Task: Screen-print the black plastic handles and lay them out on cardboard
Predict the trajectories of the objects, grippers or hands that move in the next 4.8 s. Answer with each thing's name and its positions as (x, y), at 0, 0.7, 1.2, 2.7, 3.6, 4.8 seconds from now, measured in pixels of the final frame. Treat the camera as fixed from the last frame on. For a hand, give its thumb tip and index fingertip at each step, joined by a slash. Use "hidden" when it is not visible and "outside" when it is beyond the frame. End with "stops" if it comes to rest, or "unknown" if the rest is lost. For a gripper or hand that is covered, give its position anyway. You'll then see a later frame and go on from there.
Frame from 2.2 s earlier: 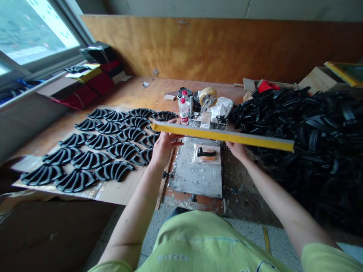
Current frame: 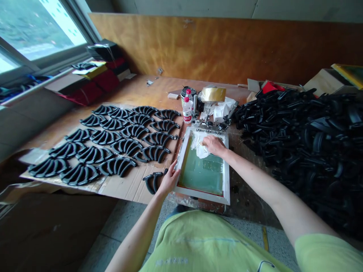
screen-printing frame with green mesh: (203, 165) (204, 166) (221, 126) (213, 129) (205, 162) (204, 164)
small wooden squeegee: (203, 143) (202, 137) hidden (214, 120) (214, 120) (206, 149)
black plastic handle: (208, 152) (208, 152) (208, 152) (147, 184) (144, 183) (144, 183)
left hand: (179, 170)/(176, 162) (180, 169)/(176, 160) (167, 118)/(181, 119) (151, 175)/(147, 183) (170, 155)/(178, 156) (180, 168)/(179, 163)
right hand: (207, 145)/(205, 146) (205, 142)/(201, 136) (223, 146)/(223, 143) (270, 144)/(270, 144) (233, 147)/(228, 144) (209, 152)/(206, 155)

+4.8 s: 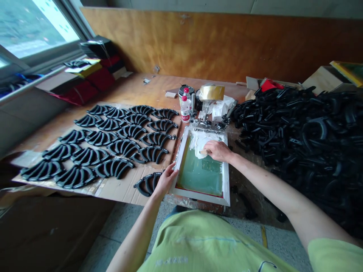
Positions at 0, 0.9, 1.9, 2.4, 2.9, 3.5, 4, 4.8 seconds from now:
screen-printing frame with green mesh: (202, 164) (218, 130) (217, 129) (217, 129) (208, 153) (202, 164) (202, 165) (221, 127)
small wooden squeegee: (204, 151) (208, 118) (208, 118) (208, 118) (208, 118) (202, 139) (201, 154) hidden
black plastic handle: hidden (207, 153) (135, 187) (135, 189) stops
left hand: (179, 169)/(177, 163) (167, 125)/(176, 123) (140, 188)/(141, 204) (163, 149)/(163, 155) (162, 142)/(174, 142) (177, 171)/(175, 163) (178, 171)/(175, 164) (168, 119)/(177, 121)

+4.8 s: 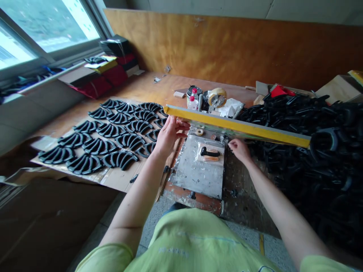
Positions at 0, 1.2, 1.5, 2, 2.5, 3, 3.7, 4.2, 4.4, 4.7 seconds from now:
black plastic handle: (209, 153) hidden hidden hidden (183, 183) (180, 185) (181, 184) (188, 184) (190, 179) (190, 179)
white wiping cloth: hidden hidden hidden hidden (215, 161) (183, 182) (191, 170) (183, 173) (192, 163) (191, 162)
right hand: (230, 144)/(229, 143) (240, 130)/(237, 130) (225, 119)/(223, 117) unknown

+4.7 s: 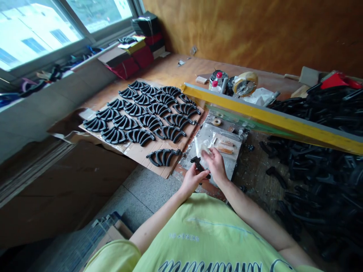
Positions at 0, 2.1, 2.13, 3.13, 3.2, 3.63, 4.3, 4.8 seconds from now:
screen-printing frame with green mesh: (255, 118) (255, 118) (255, 118) (223, 147) (222, 149) (215, 155) stops
small wooden squeegee: (234, 108) (234, 108) (234, 108) (234, 108) (234, 108) (225, 125) (222, 143) (225, 127)
black plastic handle: (199, 165) (151, 157) stops
left hand: (209, 172)/(205, 167) (214, 162)/(212, 163) (211, 161)/(210, 161) unknown
right hand: (203, 152)/(205, 154) (243, 148)/(242, 143) (243, 148)/(242, 143) unknown

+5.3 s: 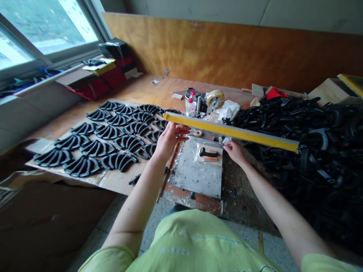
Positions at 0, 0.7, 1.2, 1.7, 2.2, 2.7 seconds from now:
screen-printing frame with green mesh: (221, 131) (218, 122) stops
black plastic handle: (208, 153) (171, 177) (151, 184) (129, 195) (126, 182) (126, 178)
left hand: (174, 121)/(183, 120) (168, 173)/(167, 179) (148, 183)/(148, 190) (130, 192)/(134, 197) (132, 180)/(135, 187) (134, 193)/(136, 198)
right hand: (221, 150)/(220, 147) (172, 183)/(169, 180) (152, 192)/(150, 189) (154, 185)/(156, 181) (150, 184)/(150, 176) (168, 154)/(168, 150)

